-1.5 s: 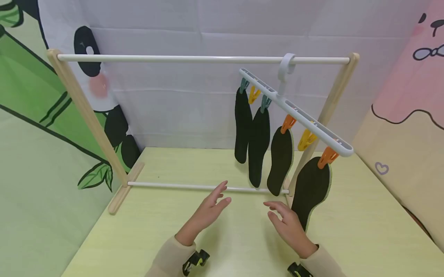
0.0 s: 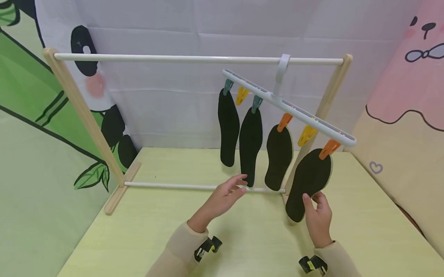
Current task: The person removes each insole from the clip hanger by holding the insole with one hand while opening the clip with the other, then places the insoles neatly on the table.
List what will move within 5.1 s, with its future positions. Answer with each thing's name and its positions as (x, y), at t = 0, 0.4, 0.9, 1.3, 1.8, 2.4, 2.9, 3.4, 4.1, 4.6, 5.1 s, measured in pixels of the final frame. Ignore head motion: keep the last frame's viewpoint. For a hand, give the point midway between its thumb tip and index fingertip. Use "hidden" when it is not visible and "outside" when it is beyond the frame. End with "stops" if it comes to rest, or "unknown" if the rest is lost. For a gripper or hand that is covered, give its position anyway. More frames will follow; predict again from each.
black insole: (307, 182) (295, 180) (288, 181) (280, 184) (265, 188) (262, 188) (266, 186) (267, 187) (261, 192) (258, 195) (251, 195)
white clip hanger with colored clips: (282, 105) (279, 105) (266, 104) (251, 103) (229, 102) (223, 101) (233, 102) (241, 103) (226, 101) (225, 102) (208, 103)
left hand: (240, 182) (238, 180) (238, 178) (240, 173) (239, 158) (243, 153) (245, 153) (253, 151) (262, 149) (260, 149) (248, 145)
right hand: (300, 190) (289, 187) (283, 184) (274, 185) (261, 187) (258, 186) (261, 192) (260, 190) (256, 195) (253, 197) (245, 195)

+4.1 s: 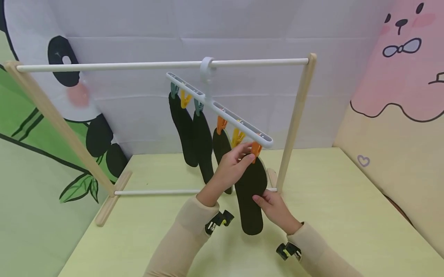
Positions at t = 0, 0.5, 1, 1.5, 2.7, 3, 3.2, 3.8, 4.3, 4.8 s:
black insole: (250, 192) (247, 196) (240, 196) (236, 200) stops
white clip hanger with colored clips: (211, 105) (210, 105) (193, 107) (189, 108) stops
left hand: (248, 150) (246, 150) (234, 147) (231, 145) (229, 152) (231, 147) (230, 146) (233, 148) stops
right hand: (246, 195) (243, 198) (235, 196) (231, 199) (233, 200) stops

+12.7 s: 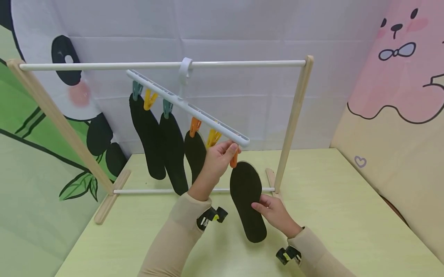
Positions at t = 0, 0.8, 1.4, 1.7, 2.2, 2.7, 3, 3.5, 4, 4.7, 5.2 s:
black insole: (248, 201) (250, 201) (251, 201) (252, 202) (255, 201) (255, 202) (257, 202) (258, 203) (260, 203) (265, 203) (267, 201)
right hand: (245, 203) (247, 203) (248, 203) (249, 203) (252, 203) (252, 203) (253, 204) (255, 205) (257, 204) (261, 204) (263, 203)

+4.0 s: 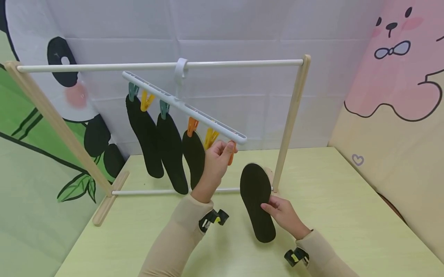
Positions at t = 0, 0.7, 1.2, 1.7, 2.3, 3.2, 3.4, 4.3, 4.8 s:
black insole: (257, 202) (262, 202) (264, 201) (266, 200) (271, 200) (280, 200) (282, 200) (288, 200) (292, 200)
right hand: (254, 203) (258, 203) (260, 202) (263, 202) (267, 202) (277, 202) (279, 202) (284, 201) (290, 202)

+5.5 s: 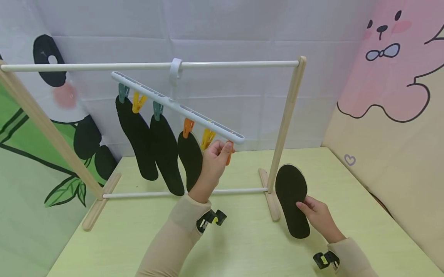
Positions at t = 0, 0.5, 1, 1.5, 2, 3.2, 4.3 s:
black insole: (293, 201) (297, 204) (301, 204) (301, 205) (302, 207) (301, 209) (305, 213)
right hand: (289, 203) (293, 205) (298, 206) (298, 207) (298, 209) (298, 212) (304, 216)

